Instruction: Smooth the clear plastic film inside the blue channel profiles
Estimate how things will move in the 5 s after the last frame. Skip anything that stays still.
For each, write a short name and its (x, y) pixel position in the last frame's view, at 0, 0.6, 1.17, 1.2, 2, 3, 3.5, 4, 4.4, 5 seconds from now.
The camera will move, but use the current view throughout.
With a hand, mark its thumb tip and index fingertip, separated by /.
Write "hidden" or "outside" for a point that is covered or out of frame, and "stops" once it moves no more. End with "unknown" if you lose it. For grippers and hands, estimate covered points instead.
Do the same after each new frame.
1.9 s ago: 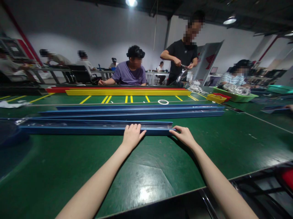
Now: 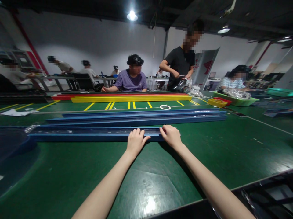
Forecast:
long blue channel profile with clear film: (103, 135) (105, 135) (115, 136) (116, 136) (119, 136) (118, 136) (118, 136) (119, 136) (119, 136) (125, 135)
right hand: (160, 128)/(163, 133) (155, 128)/(157, 132) (174, 128)/(175, 133) (176, 128)/(176, 133) (173, 126)/(174, 134) (169, 127)/(169, 134) (168, 127)/(169, 134) (160, 129)/(161, 135) (159, 129)/(161, 134) (165, 128)/(167, 134)

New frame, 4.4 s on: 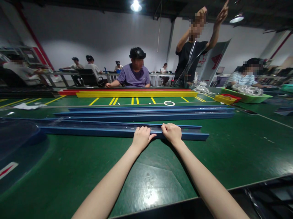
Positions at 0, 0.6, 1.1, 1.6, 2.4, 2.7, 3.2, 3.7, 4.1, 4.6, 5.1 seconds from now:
long blue channel profile with clear film: (124, 131) (129, 130) (135, 131) (135, 131) (135, 131) (135, 131) (135, 130) (134, 131) (133, 131) (133, 131) (136, 131)
right hand: (163, 125)/(165, 130) (170, 123)/(171, 130) (180, 123)/(181, 130) (181, 123)/(181, 131) (180, 123)/(181, 130) (180, 123)/(181, 130) (179, 123)/(180, 131) (176, 124)/(177, 130) (163, 127)/(165, 132) (163, 126)/(164, 131) (168, 126)/(169, 130)

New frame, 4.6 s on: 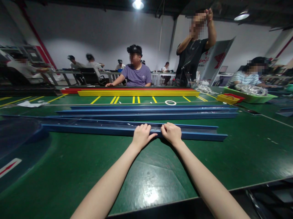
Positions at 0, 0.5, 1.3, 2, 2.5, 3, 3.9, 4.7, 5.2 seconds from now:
long blue channel profile with clear film: (134, 130) (137, 130) (141, 130) (142, 130) (143, 130) (144, 130) (144, 129) (149, 130) (151, 130)
right hand: (164, 126)/(165, 131) (169, 125)/(170, 129) (176, 125)/(177, 130) (176, 125)/(177, 130) (176, 125)/(176, 130) (172, 124)/(174, 129) (164, 123)/(166, 128) (174, 123)/(176, 129) (175, 123)/(177, 129)

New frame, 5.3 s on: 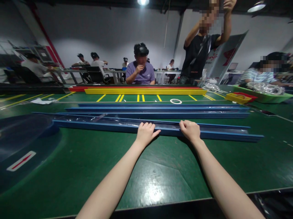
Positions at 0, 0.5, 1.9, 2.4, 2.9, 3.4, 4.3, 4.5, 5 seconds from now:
long blue channel profile with clear film: (156, 128) (155, 128) (158, 128) (165, 130) (164, 130) (164, 130) (164, 130) (164, 130) (161, 130)
right hand: (181, 122)/(182, 128) (181, 122)/(182, 129) (170, 122)/(172, 127) (185, 122)/(187, 129) (185, 122)/(186, 128) (185, 122)/(186, 128) (169, 123)/(171, 129) stops

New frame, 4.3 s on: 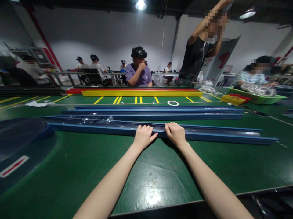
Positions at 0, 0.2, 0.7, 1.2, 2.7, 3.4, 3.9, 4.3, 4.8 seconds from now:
long blue channel profile with clear film: (161, 131) (161, 132) (158, 131) (158, 131) (167, 131) stops
right hand: (166, 125)/(168, 131) (166, 125)/(167, 131) (165, 125)/(167, 130) (163, 124)/(164, 130) (177, 124)/(179, 130) stops

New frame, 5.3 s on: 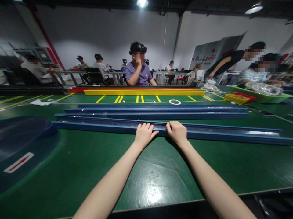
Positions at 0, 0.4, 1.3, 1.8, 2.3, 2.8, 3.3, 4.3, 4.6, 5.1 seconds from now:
long blue channel profile with clear film: (169, 130) (170, 130) (170, 130) (169, 130) (176, 130) stops
right hand: (168, 123)/(170, 129) (168, 123)/(170, 129) (168, 123)/(170, 129) (167, 123)/(168, 129) (181, 124)/(182, 130) stops

